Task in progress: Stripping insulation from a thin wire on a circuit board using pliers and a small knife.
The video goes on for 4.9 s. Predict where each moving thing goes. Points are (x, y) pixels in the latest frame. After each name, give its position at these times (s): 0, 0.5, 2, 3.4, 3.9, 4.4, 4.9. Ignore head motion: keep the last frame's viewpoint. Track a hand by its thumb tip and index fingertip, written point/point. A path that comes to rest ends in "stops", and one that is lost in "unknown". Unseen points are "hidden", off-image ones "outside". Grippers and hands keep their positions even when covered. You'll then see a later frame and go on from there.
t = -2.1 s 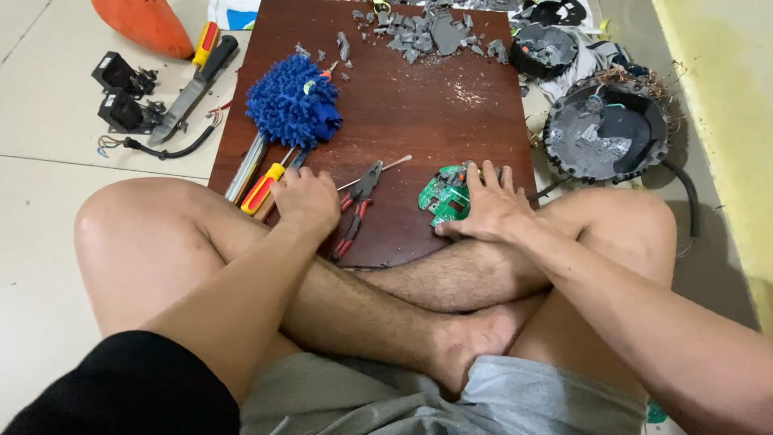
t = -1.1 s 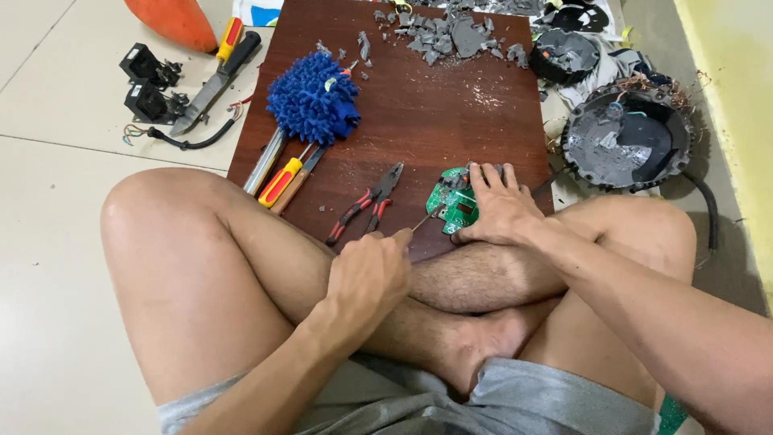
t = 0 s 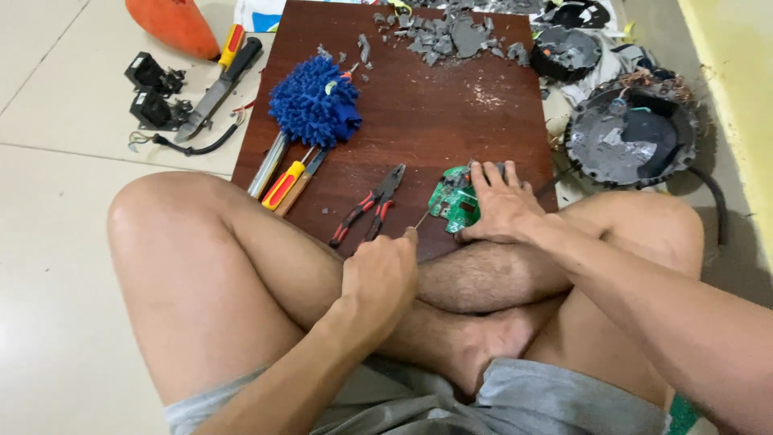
purple-handled screwdriver: (417, 226) (415, 224) (434, 223) hidden (421, 216) (436, 218) (443, 205)
left hand: (399, 261)/(410, 242) (400, 245)/(412, 236) (428, 252)/(427, 236) (405, 225)/(407, 226) (415, 239)/(418, 235) (433, 251)/(431, 231) (436, 238)/(435, 215)

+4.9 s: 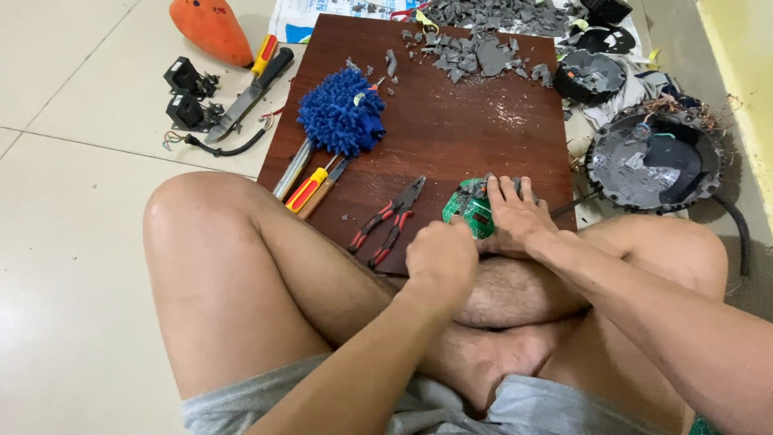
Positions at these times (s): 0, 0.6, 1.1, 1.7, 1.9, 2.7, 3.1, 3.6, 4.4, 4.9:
green circuit board: (476, 210) (473, 218) (473, 222) (471, 221) (472, 223) (472, 217) (466, 190) (459, 198) (448, 195) (456, 203)
purple-handled screwdriver: (460, 214) (430, 228) (432, 237) (430, 236) (432, 238) (431, 219) (447, 216) hidden hidden hidden
small gray potting chunk: hidden hidden (468, 186) (467, 190) (477, 154) (506, 150) stops
left hand: (452, 246)/(451, 223) (424, 237)/(428, 232) (422, 254)/(433, 251) (418, 251)/(429, 245) (421, 254)/(428, 247) (427, 230)/(431, 222) (442, 227)/(451, 224) (459, 232)/(457, 235) (469, 211)/(466, 217) (447, 225)/(452, 234)
right hand: (475, 251)/(495, 180) (477, 213)/(470, 165) (474, 199)/(472, 188) (473, 188)/(470, 187) (486, 161)/(483, 162) (489, 203)/(502, 191) (482, 202)/(509, 169) (469, 227)/(493, 188) (472, 233)/(482, 196) (464, 231)/(489, 195)

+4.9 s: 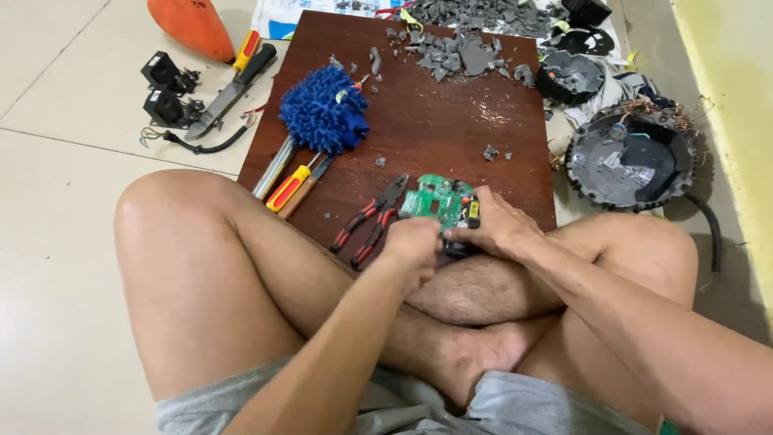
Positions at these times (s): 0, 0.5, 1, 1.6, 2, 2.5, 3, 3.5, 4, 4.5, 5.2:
green circuit board: (441, 205) (435, 212) (436, 212) (436, 210) (435, 210) (442, 213) (451, 208) (459, 221) (467, 207) (480, 188) (454, 195)
purple-handled screwdriver: hidden (397, 214) (425, 217) (432, 209) (432, 212) (412, 199) (389, 185) (403, 210) (405, 208) (399, 207) (399, 210)
left hand: (433, 226)/(438, 235) (398, 221)/(400, 211) (414, 242)/(421, 232) (425, 245)/(421, 228) (419, 245)/(423, 233) (435, 232)/(445, 227) (383, 203)/(389, 194) (395, 254)/(392, 226) (396, 255)/(393, 227) (388, 235)/(385, 236) (394, 227)/(390, 224)
right hand: (450, 232)/(475, 197) (438, 236)/(469, 200) (446, 229)/(469, 201) (447, 232)/(466, 203) (446, 231)/(469, 203) (450, 229)/(474, 204) (473, 208)/(483, 181) (464, 187)/(465, 182) (487, 179)/(490, 179) (527, 172)/(542, 163) (464, 207)/(507, 185)

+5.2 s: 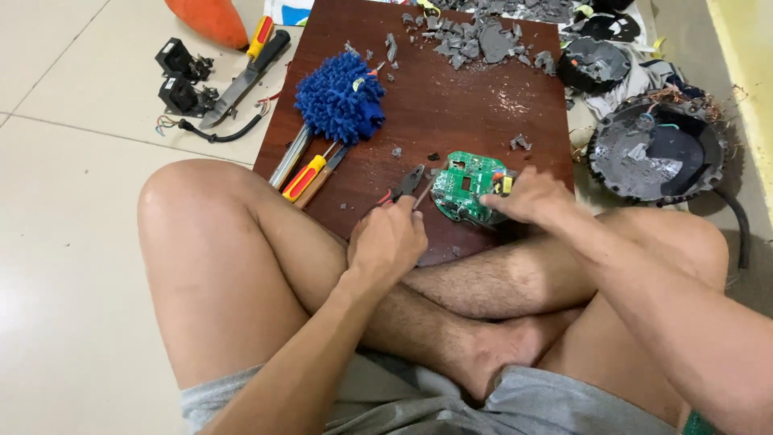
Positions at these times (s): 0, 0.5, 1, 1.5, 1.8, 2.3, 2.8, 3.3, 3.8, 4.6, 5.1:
green circuit board: (472, 188) (476, 215) (473, 219) (487, 226) (467, 205) (482, 218) (475, 218) (479, 217) (479, 198) (473, 202) (483, 202)
purple-handled screwdriver: (418, 202) (430, 221) (434, 219) hidden hidden hidden (452, 221) hidden hidden hidden (447, 222)
left hand: (413, 219)/(409, 216) (422, 234)/(427, 226) (422, 230)/(433, 224) (457, 202)/(457, 205) (493, 227)/(492, 234) (451, 222)/(440, 224) (440, 232)/(450, 230) (454, 234)/(456, 235) (473, 210)/(473, 225) (485, 232)/(484, 238) (438, 246)/(438, 237)
right hand: (482, 201)/(527, 179) (493, 203)/(491, 174) (486, 205)/(488, 183) (496, 203)/(495, 184) (494, 208)/(490, 185) (492, 206)/(493, 183) (491, 205)/(492, 180) (491, 205)/(491, 180) (490, 207)/(492, 182) (501, 208)/(504, 195) (504, 196)/(520, 183)

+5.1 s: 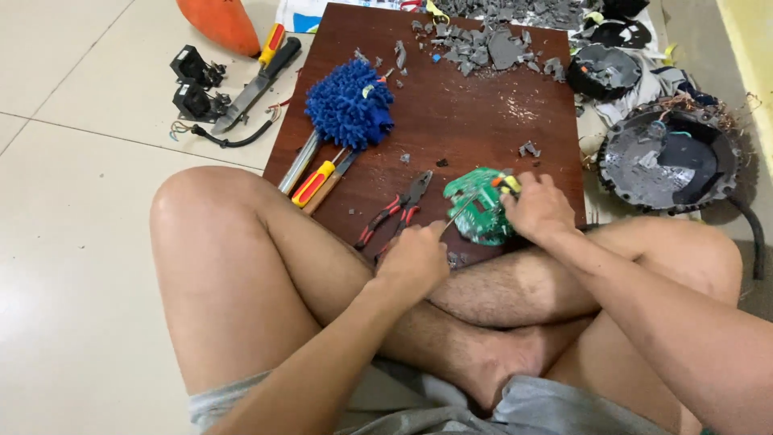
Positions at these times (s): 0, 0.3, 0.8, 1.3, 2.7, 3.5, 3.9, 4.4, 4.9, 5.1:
green circuit board: (483, 205) (506, 187) (521, 166) (524, 163) (524, 163) (496, 169) (520, 169) (520, 169) (520, 165) (511, 171)
purple-handled screwdriver: (446, 227) (428, 206) (425, 180) (425, 176) (414, 116) (422, 160) stops
red and black pliers: (400, 209) (400, 209) (400, 209) (405, 209) (405, 205) (398, 212) (411, 212) (416, 216) (402, 216) (397, 220)
left hand: (437, 250)/(438, 241) (425, 226)/(414, 215) (405, 215)/(404, 200) (437, 232)/(439, 218) (420, 213)/(418, 217) (409, 211)/(403, 214) (407, 210)/(412, 214) (408, 215)/(414, 220) (400, 243)/(392, 228) (392, 244)/(391, 236)
right hand: (505, 199)/(521, 185) (528, 190)/(560, 193) (528, 187)/(562, 185) (432, 200)/(428, 205) (423, 145)/(426, 124) (500, 147)/(501, 149) (656, 163)/(648, 168) (763, 126)/(767, 111) (502, 192)/(513, 169) (492, 217)/(500, 207)

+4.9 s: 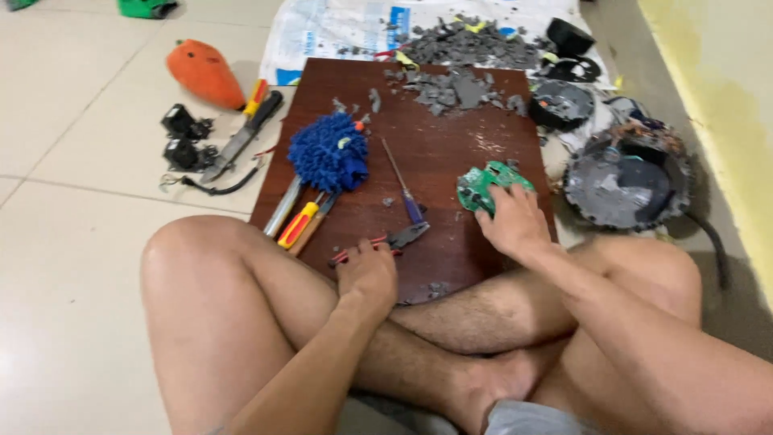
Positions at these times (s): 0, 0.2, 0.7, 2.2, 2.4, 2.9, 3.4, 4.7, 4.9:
green circuit board: (493, 191) (485, 197) (462, 210) (474, 223) (472, 225) (477, 226) (481, 224) (473, 231) (475, 230)
purple-handled screwdriver: (406, 190) (406, 190) (406, 190) (420, 257) (418, 258) (438, 243) hidden (439, 257) (441, 253)
red and black pliers: (383, 245) (377, 249) (346, 254) stops
left hand: (385, 270)/(377, 254) (378, 271)/(377, 263) (398, 224)/(399, 204) (417, 270)/(421, 259) (419, 274)/(421, 262) (438, 255)/(447, 254) (455, 217)/(463, 226) (438, 269)/(443, 263) (442, 267)/(457, 253)
right hand: (481, 215)/(490, 193) (473, 239)/(481, 229) (465, 242)/(477, 248) (468, 253)/(467, 211) (466, 254)/(468, 213) (463, 256)/(474, 212) (463, 261)/(465, 217) (456, 260)/(469, 216) (460, 260)/(472, 216)

